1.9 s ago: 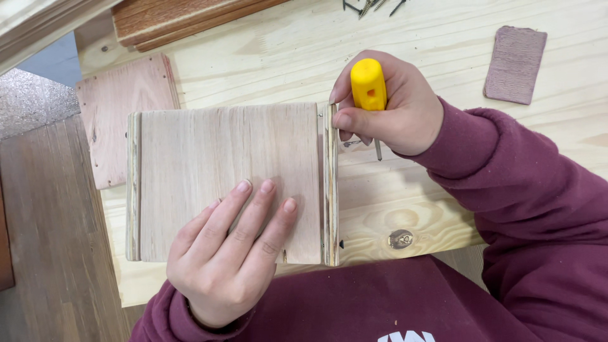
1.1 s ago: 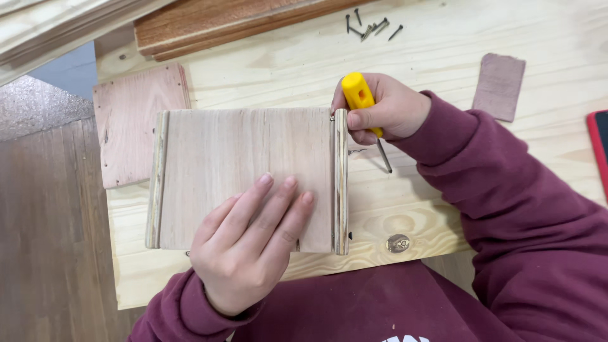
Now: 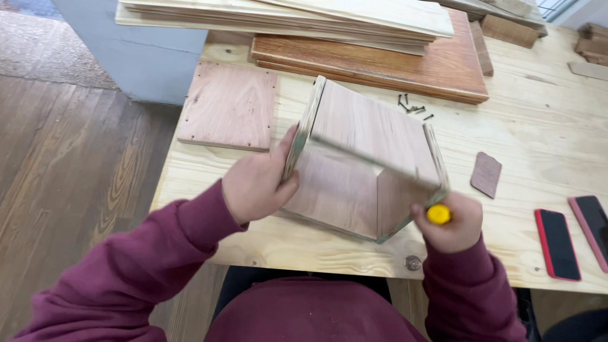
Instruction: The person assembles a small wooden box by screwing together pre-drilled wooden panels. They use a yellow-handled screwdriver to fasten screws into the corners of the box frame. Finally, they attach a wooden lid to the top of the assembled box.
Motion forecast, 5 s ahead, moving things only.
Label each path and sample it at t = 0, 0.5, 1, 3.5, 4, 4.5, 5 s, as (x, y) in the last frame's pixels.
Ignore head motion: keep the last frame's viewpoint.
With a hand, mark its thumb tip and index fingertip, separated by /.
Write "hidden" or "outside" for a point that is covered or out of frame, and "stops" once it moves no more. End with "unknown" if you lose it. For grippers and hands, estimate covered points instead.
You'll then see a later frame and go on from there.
open wooden box frame: (366, 163) (362, 160) (356, 133) (346, 171) stops
pre-drilled wooden lid panel: (229, 106) (229, 106) (229, 106) (234, 45) (355, 103) (352, 103) (357, 103)
yellow-handled screwdriver: (438, 215) (444, 151) (477, 164) (482, 174) (505, 138) (433, 141) (423, 141)
left hand: (294, 178)/(293, 128) (322, 127)/(319, 101) (337, 76)/(368, 67) (198, 90)/(199, 76) (320, 127)/(337, 118) (333, 146)/(327, 108) (306, 146)/(294, 106)
right hand: (417, 205)/(423, 211) (421, 145)/(430, 165) (458, 149)/(456, 163) (518, 184)/(489, 174) (516, 144)/(520, 137) (406, 177)/(420, 151) (411, 162)/(417, 148)

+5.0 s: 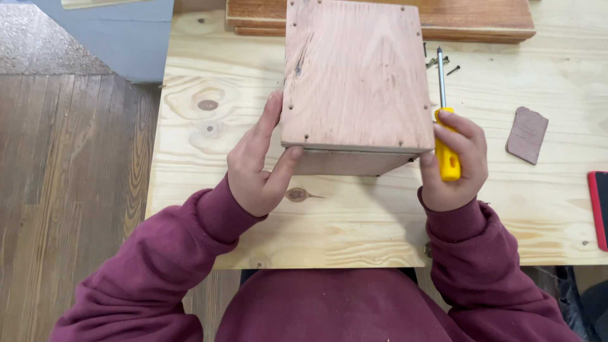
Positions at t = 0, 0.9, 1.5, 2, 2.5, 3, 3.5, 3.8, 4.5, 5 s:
yellow-handled screwdriver: (445, 122) (445, 147) (443, 150) (445, 152) (445, 152) (445, 154) (451, 134) (441, 138) (423, 161) (423, 161)
left hand: (295, 146)/(271, 102) (289, 143)/(278, 102) (286, 145)/(281, 108) (287, 143)/(284, 107) (286, 145)/(287, 113) (294, 149)/(293, 117) (286, 148)/(278, 120) (274, 147)/(262, 122) (294, 160)/(286, 126) (302, 167)/(297, 123)
right hand: (429, 150)/(437, 130) (436, 160)/(439, 129) (432, 161)/(436, 133) (429, 154)/(435, 131) (428, 155)/(435, 133) (428, 155)/(438, 132) (426, 162)/(435, 134) (423, 162)/(422, 137) (438, 72)/(436, 62) (426, 50)/(425, 49)

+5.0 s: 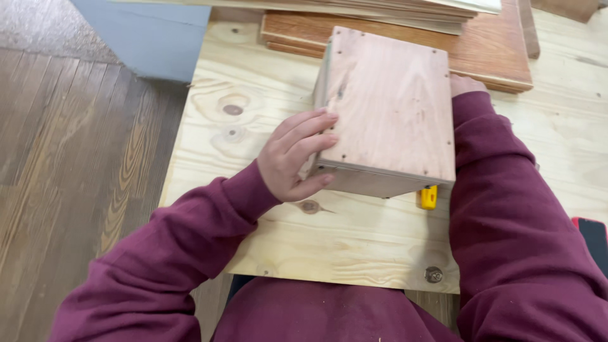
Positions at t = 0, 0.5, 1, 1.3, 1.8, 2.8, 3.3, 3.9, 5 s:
yellow-handled screwdriver: (428, 195) (428, 195) (428, 195) (428, 195) (428, 195) (597, 174) (501, 146) (486, 115) (467, 91)
dark screw: hidden (441, 99) (352, 159) (354, 158) (357, 154) (357, 154) (361, 157) stops
left hand: (335, 181)/(336, 138) (339, 176)/(342, 140) (339, 177)/(343, 140) (340, 176)/(344, 141) (343, 177)/(346, 141) (343, 176)/(344, 137) (346, 178)/(349, 142) stops
right hand: (440, 88)/(438, 86) (453, 87)/(445, 90) (366, 146)/(363, 155) (370, 140)/(367, 151) (419, 144)/(412, 122) outside/(590, 184) (607, 180)/(572, 164) (593, 125)/(574, 50) (554, 41)/outside

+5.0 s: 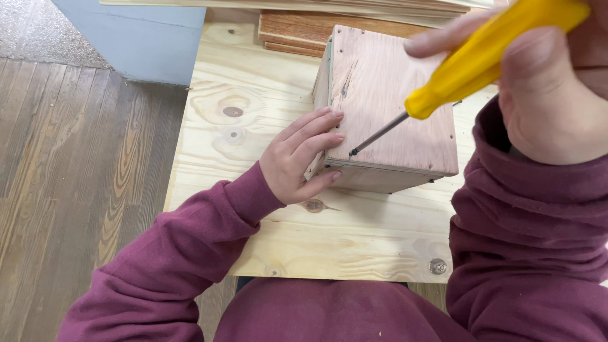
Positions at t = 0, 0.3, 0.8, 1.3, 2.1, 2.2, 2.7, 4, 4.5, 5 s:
yellow-handled screwdriver: (451, 81) (459, 90) (449, 84) (456, 89) (453, 92) (455, 92) (450, 125) (455, 90) (448, 115) (492, 101)
dark screw: (352, 153) (353, 153) (352, 152) (352, 151) (352, 152) (352, 152) (352, 153) (350, 155) (352, 155) (343, 168)
right hand: (533, 28)/outside (472, 65)/outside (500, 71)/outside (468, 74)/outside (462, 103)/outside (432, 111)/outside (487, 150)/(488, 45) (449, 116)/outside (430, 136)/(500, 24) unknown

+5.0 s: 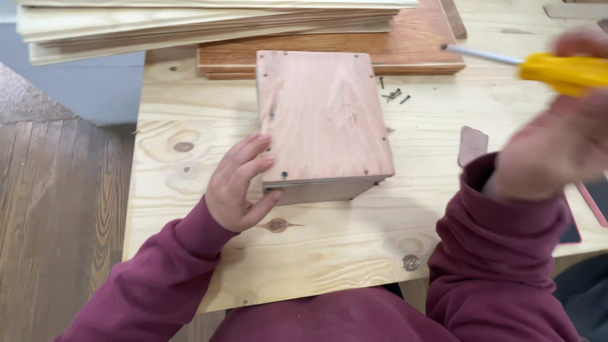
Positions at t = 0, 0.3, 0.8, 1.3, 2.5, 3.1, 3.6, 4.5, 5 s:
pre-drilled wooden lid panel: (323, 115) (323, 115) (313, 120) (282, 128) (328, 151) stops
yellow-handled screwdriver: (409, 101) (430, 92) (386, 119) (345, 119) (408, 143) (443, 115) (406, 114) (436, 101) (465, 255)
left hand: (277, 189)/(271, 160) (276, 201)/(266, 155) (216, 68)/(237, 59) (195, 77)/(260, 61) (239, 111)/(268, 76) (223, 117)/(252, 98) (127, 124)/(185, 78) (178, 136)/(207, 105) (387, 322)/(414, 249)

